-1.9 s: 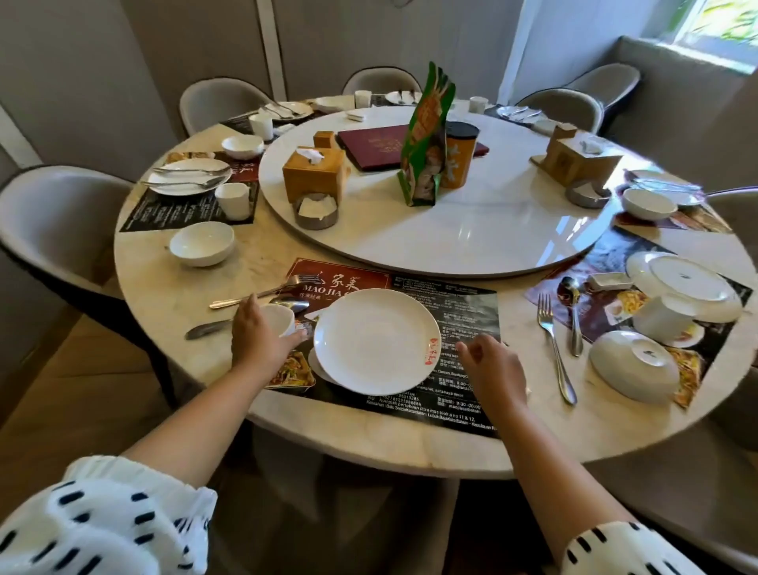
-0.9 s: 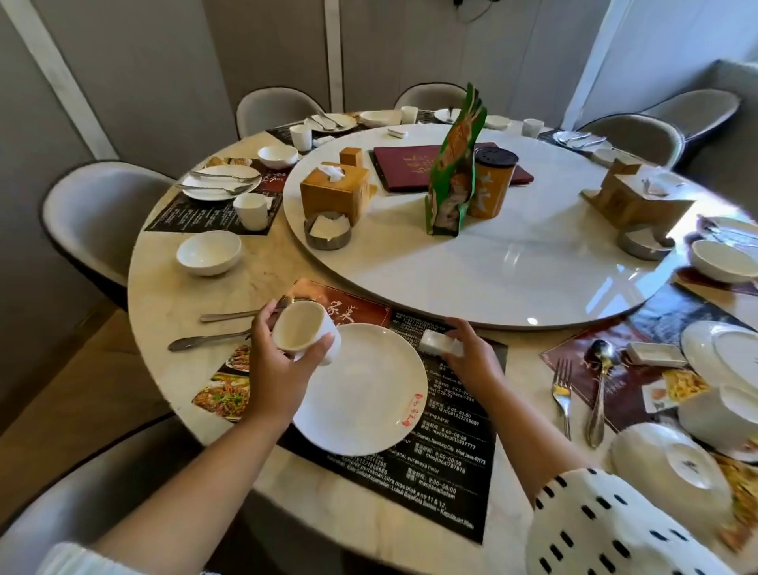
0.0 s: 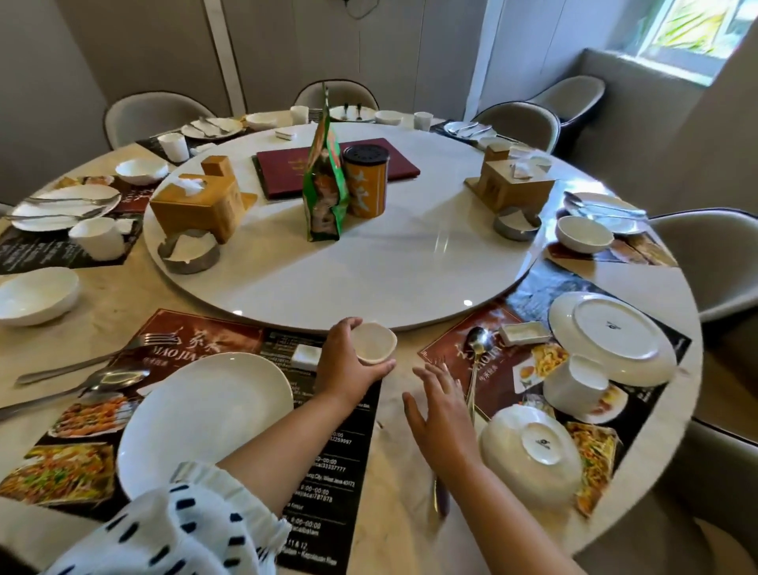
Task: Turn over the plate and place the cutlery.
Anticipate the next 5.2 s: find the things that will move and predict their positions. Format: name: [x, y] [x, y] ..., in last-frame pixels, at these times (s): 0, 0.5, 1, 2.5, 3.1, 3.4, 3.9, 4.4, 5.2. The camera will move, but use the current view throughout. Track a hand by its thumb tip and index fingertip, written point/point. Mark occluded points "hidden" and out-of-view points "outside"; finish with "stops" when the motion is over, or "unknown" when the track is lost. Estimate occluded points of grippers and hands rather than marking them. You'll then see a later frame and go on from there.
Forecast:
metal fork: [101, 358] [101, 358] [101, 358] [101, 358] [115, 352] [94, 351] [180, 427] [178, 436] [178, 437]
metal spoon: [69, 392] [69, 392] [69, 392] [90, 405] [160, 430] [228, 422] [233, 436] [231, 441] [225, 443]
left hand: [394, 360]/[359, 317] [403, 361]/[350, 325] [120, 452]/[146, 386] outside [91, 354]/[102, 353] [69, 349]/[86, 352] [178, 427]/[172, 429] [178, 426]/[164, 435] outside/[8, 304]
right hand: [405, 391]/[412, 363] [419, 397]/[426, 374] [221, 448]/[236, 405] [73, 389]/[76, 403] [161, 417]/[139, 414] [217, 412]/[227, 410] [225, 422]/[233, 427] [226, 423]/[243, 433] [47, 378]/[97, 350]

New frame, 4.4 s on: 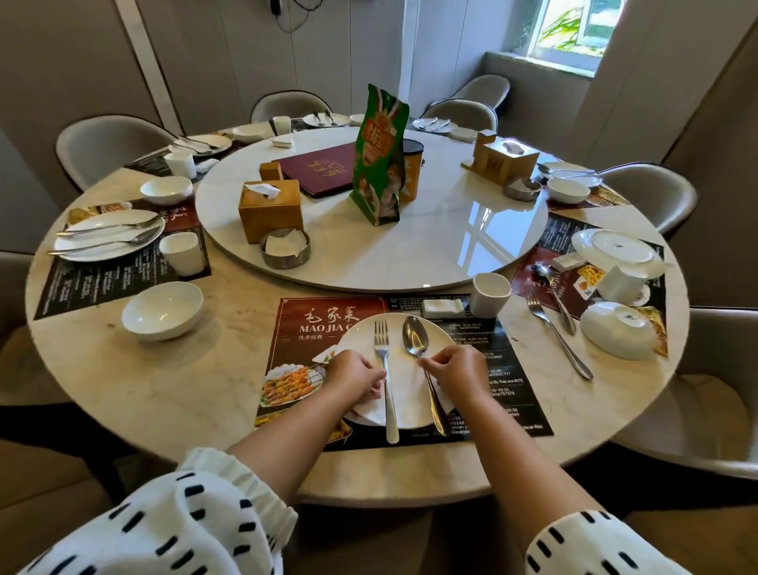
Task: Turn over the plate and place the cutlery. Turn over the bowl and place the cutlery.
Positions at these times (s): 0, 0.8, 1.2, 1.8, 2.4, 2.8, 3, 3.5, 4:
small white bowl: [162, 311] [163, 310] [202, 312] [298, 311] stops
left hand: [383, 371]/[380, 378] [133, 318]/[130, 326] [171, 323]/[180, 319] [271, 319]/[279, 312] [251, 305]/[253, 306] [361, 424]/[360, 387] [547, 531]/[521, 468] outside/[724, 446] [726, 362]/[686, 334]
right hand: [420, 358]/[430, 365] [234, 370]/[261, 340] [232, 390]/[264, 355] [251, 411]/[275, 369] [249, 412]/[281, 369] [377, 496]/[392, 429] outside/[583, 513] outside outside/[749, 345]

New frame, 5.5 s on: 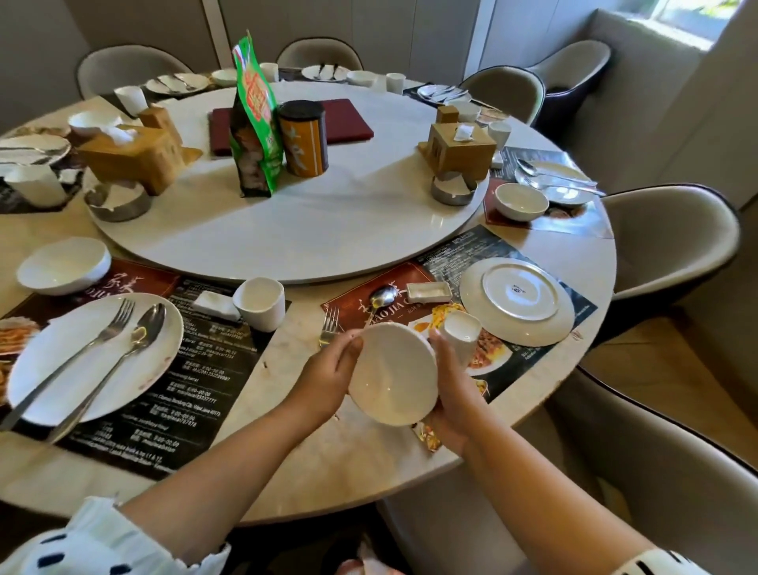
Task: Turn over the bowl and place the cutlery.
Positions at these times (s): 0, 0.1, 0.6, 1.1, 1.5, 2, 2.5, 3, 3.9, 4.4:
small white bowl: [392, 373] [392, 374] [385, 393] stops
small white cup: [459, 336] [459, 336] [459, 336] [451, 339] [454, 347] [488, 337] [466, 349] stops
white chopstick rest: [429, 292] [429, 292] [429, 292] [429, 292] [441, 291] [443, 286] [421, 313] [418, 319] stops
white plate with red logo: [516, 300] [516, 300] [516, 300] [516, 300] [516, 300] [516, 300] [516, 300] [513, 298] [495, 297] [487, 269]
left hand: [361, 329]/[379, 329] [355, 339]/[370, 342] [352, 371]/[354, 348] [377, 324]/[368, 298] [439, 305]/[436, 273] [453, 296]/[443, 272] [415, 314]/[410, 292] [466, 261]/[452, 262] [452, 271]/[446, 280] [451, 246]/[450, 254]
right hand: [428, 328]/[408, 346] [437, 330]/[418, 338] [420, 352]/[406, 349] [427, 304]/[446, 284] [442, 357]/[454, 324] [471, 331]/[508, 313] [438, 359]/[479, 326] [529, 288]/[550, 278] [493, 288]/[516, 266] [503, 283]/[501, 253]

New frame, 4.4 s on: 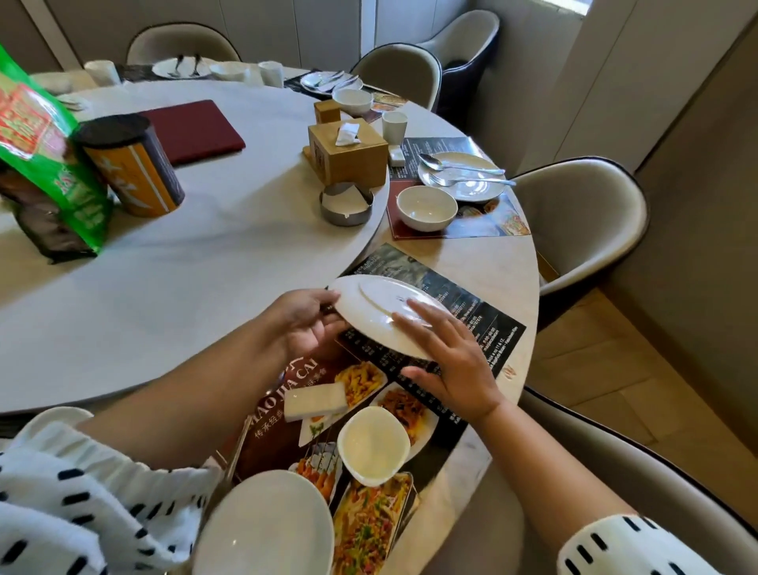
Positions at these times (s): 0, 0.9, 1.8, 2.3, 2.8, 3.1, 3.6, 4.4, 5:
small white cup: [373, 445] [373, 445] [374, 404] [402, 243] stops
white chopstick rest: [315, 402] [315, 402] [327, 370] [331, 273] [350, 265] [374, 269] [377, 283] [367, 290] [367, 290]
white plate with red logo: [393, 315] [416, 337] [413, 336] [413, 336] [414, 337] [410, 363] [400, 397] [406, 391] [406, 391]
metal fork: hidden hidden hidden hidden hidden hidden hidden [144, 569] [107, 549]
metal spoon: [240, 448] [240, 448] [240, 448] [240, 448] [240, 448] hidden hidden [260, 422] [261, 395]
left hand: [341, 299]/[346, 302] [363, 290]/[368, 326] [329, 384]/[314, 365] [339, 279]/[322, 274] [356, 273]/[340, 269] [379, 279]/[360, 270] [378, 296]/[358, 282] [189, 487]/[156, 499] [157, 486]/[133, 509]
right hand: [406, 354]/[401, 305] [475, 318]/[477, 330] [350, 435]/[378, 361] [389, 251]/[412, 216] [428, 264]/[435, 264] [435, 298]/[431, 293] [424, 321]/[421, 314] [244, 407]/[276, 403] [238, 391]/[249, 395]

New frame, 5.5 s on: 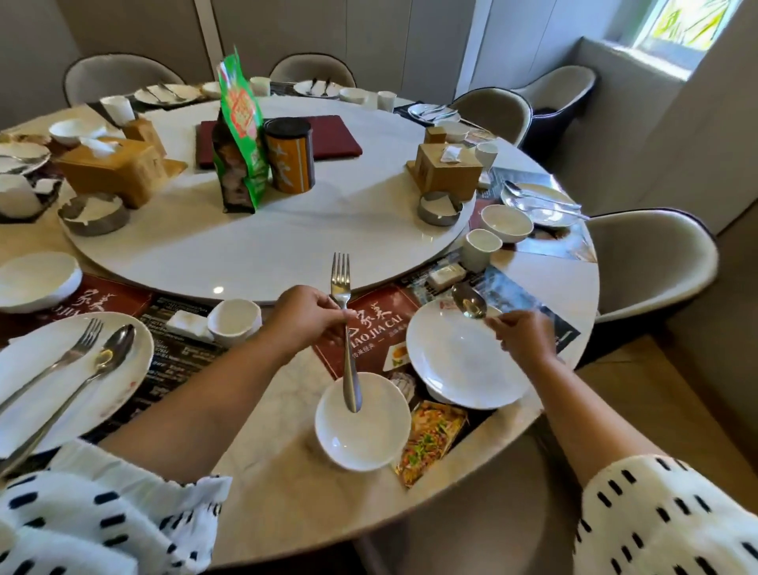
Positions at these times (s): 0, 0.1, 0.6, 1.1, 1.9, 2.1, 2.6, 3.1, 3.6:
small white bowl: [362, 421] [362, 421] [362, 421] [362, 421] [362, 421] [359, 413] [347, 335] [343, 326] [354, 345]
metal fork: [346, 332] [366, 342] [446, 354] [475, 361] stops
metal spoon: [488, 317] [490, 327] [479, 329] [495, 339] stops
left hand: [356, 315]/[349, 322] [374, 324]/[366, 331] [446, 342]/[445, 354] [469, 354]/[474, 366] [334, 416]/[305, 394] [335, 440]/[322, 433] [326, 356]/[319, 350] [324, 343]/[313, 341] [350, 390]/[319, 376]
right hand: [487, 321]/[493, 327] [488, 329]/[494, 329] [483, 325]/[486, 328] [522, 338]/[517, 332] [428, 437]/[415, 402] [418, 451]/[410, 408] [419, 467]/[406, 413] [419, 465]/[406, 413] [431, 488]/[415, 428]

